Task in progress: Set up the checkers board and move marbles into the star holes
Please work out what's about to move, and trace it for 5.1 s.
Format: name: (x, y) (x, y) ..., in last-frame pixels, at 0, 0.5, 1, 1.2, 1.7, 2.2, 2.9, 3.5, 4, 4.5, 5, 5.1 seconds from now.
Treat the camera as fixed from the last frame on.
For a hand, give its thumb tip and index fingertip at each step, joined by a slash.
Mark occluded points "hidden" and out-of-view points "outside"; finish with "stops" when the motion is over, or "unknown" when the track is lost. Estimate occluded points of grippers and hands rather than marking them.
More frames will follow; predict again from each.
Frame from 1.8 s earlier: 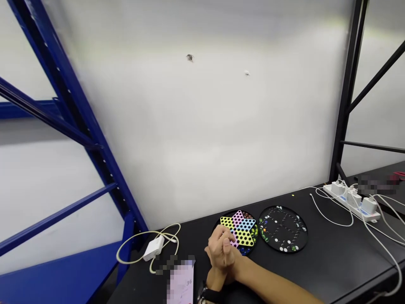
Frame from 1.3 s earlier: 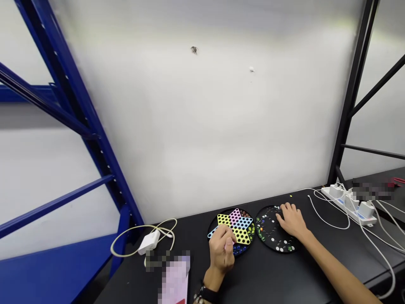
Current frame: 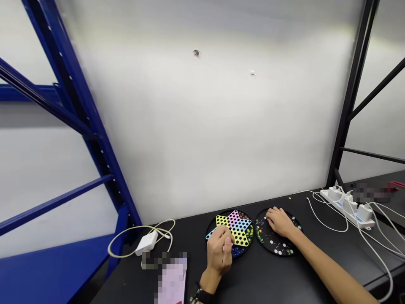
round black lid with printed game face: (279, 231) (279, 231) (286, 238) (280, 239) (277, 242) (277, 243) (285, 246) (280, 248) stops
left hand: (227, 237)/(234, 246) (228, 237)/(235, 247) (229, 236)/(236, 246) (229, 236)/(235, 246) (229, 236)/(235, 247) (229, 236)/(236, 247) (229, 237)/(235, 246) (228, 237)/(234, 246) (228, 237)/(234, 246) (184, 253)/(204, 260) (154, 240)/(174, 246) (159, 232)/(177, 240)
right hand: (269, 218)/(268, 221) (288, 222)/(290, 226) (295, 235)/(297, 238) (288, 238)/(290, 245) (274, 262)/(277, 265) (282, 267)/(280, 269) (281, 259)/(293, 271) (279, 257)/(290, 274) (283, 228)/(295, 251) (234, 197)/(227, 214) (202, 206)/(196, 222) (199, 208)/(195, 223)

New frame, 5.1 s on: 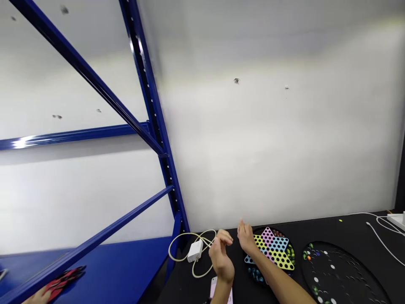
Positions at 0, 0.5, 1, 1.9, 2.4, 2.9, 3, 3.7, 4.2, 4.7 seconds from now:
round black lid with printed game face: (344, 279) (344, 279) (344, 279) (344, 279) (344, 279) (344, 279) (344, 279) (344, 279) (344, 279) (345, 294)
handful of colored glass marbles: (309, 254) (309, 254) (309, 254) (308, 250) hidden hidden hidden (337, 251) hidden hidden
left hand: (215, 237)/(229, 248) (228, 221)/(238, 232) (230, 252)/(231, 248) (243, 236)/(243, 237) (244, 237)/(244, 239) (245, 238)/(246, 241) stops
right hand: (240, 218)/(236, 232) (235, 238)/(237, 241) (250, 227)/(247, 236) (311, 246)/(308, 244) (298, 248)/(299, 250) (296, 251)/(301, 260) (296, 252)/(301, 261) (327, 226)/(331, 244) (327, 284)/(331, 297) outside

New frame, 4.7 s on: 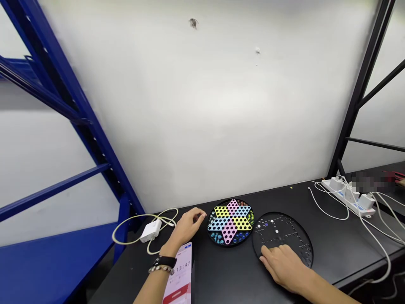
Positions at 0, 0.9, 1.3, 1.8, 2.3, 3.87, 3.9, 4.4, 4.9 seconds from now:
round checkers board with colorful star: (230, 220) (230, 220) (230, 220) (230, 220) (232, 222) (236, 229) stops
round black lid with printed game face: (282, 244) (282, 250) (282, 252) (286, 256) (291, 254) (277, 232) stops
left hand: (207, 213)/(206, 217) (206, 213)/(205, 218) (207, 218)/(207, 219) (208, 223)/(208, 220) (209, 227)/(209, 223) (265, 252)/(265, 250) (259, 244)/(258, 243) (224, 209)/(224, 209) (224, 211)/(224, 210)
right hand: (262, 258)/(264, 258) (257, 272)/(264, 275) (259, 273)/(264, 274) (261, 275)/(268, 275) (268, 267)/(271, 275) (230, 201)/(234, 206) (228, 203)/(233, 208) (225, 210)/(225, 210) (224, 197)/(228, 208)

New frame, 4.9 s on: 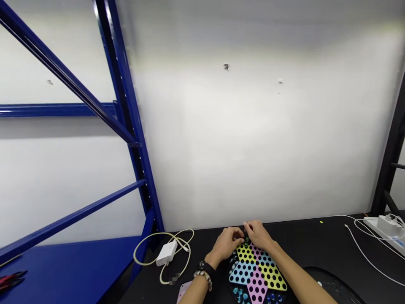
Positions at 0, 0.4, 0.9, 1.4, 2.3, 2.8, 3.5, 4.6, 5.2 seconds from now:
round black lid with printed game face: (328, 299) (328, 299) (328, 299) (328, 299) (328, 286) (302, 226) (270, 253) (262, 268) (259, 270)
left hand: (243, 241)/(243, 239) (243, 245)/(244, 243) (237, 237)/(237, 241) (238, 263)/(240, 245) (254, 260)/(252, 244) (254, 259)/(252, 238) (232, 264)/(236, 241) (230, 280)/(234, 250) (232, 297)/(236, 250)
right hand: (244, 222)/(247, 237) (241, 213)/(242, 230) (238, 231)/(243, 242) (266, 226)/(268, 237) (320, 271)/(325, 275) (322, 211)/(320, 211) (255, 293)/(258, 297) (271, 280)/(269, 242) outside/(263, 249)

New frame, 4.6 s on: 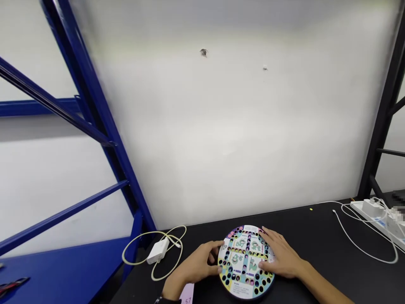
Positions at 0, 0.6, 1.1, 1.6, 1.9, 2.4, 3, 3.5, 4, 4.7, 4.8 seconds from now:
round checkers board with colorful star: hidden hidden hidden hidden hidden hidden (265, 266) (261, 253) (260, 252) (259, 270) (258, 270)
round black lid with printed game face: (246, 262) (244, 264) (251, 262) (255, 260) (255, 266) (257, 272) outside (333, 285) outside stops
left hand: (220, 272)/(225, 243) (222, 288)/(227, 243) (255, 282)/(233, 244) (261, 256)/(238, 233) (259, 253)/(239, 233) (255, 253)/(238, 232) (244, 242)/(240, 223) (244, 249)/(239, 234) (246, 248)/(238, 232) (249, 249)/(239, 234) (249, 249)/(240, 234)
right hand: (260, 269)/(259, 233) (259, 291)/(254, 240) (260, 273)/(258, 237) (262, 259)/(262, 235) (262, 256)/(261, 236) (268, 247)/(265, 231) (285, 222)/(285, 224) (293, 225)/(295, 228) (277, 239)/(277, 234) (276, 243)/(272, 239) (272, 247)/(270, 240)

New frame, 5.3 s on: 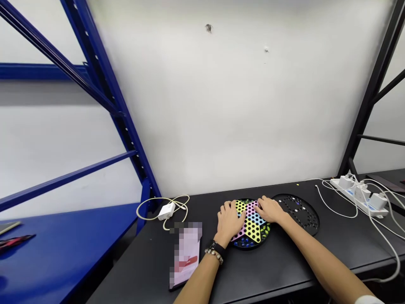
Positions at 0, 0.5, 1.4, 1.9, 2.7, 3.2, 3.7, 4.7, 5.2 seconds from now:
round checkers board with colorful star: (249, 221) (248, 222) (248, 222) (248, 222) (248, 222) (248, 222) (247, 222) (244, 214) (244, 213)
left hand: (242, 211)/(236, 201) (243, 211)/(236, 202) (242, 211)/(236, 203) (242, 212)/(236, 203) (242, 212)/(236, 203) (242, 212)/(236, 203) (246, 215)/(236, 204) (238, 209)/(227, 207) (238, 210)/(227, 207)
right hand: (255, 205)/(259, 208) (259, 206)/(263, 213) (257, 202)/(264, 214) (269, 194)/(272, 200) (256, 207)/(265, 217) (272, 196)/(276, 204) (261, 200)/(261, 208) (259, 205)/(261, 212) (258, 208)/(260, 210)

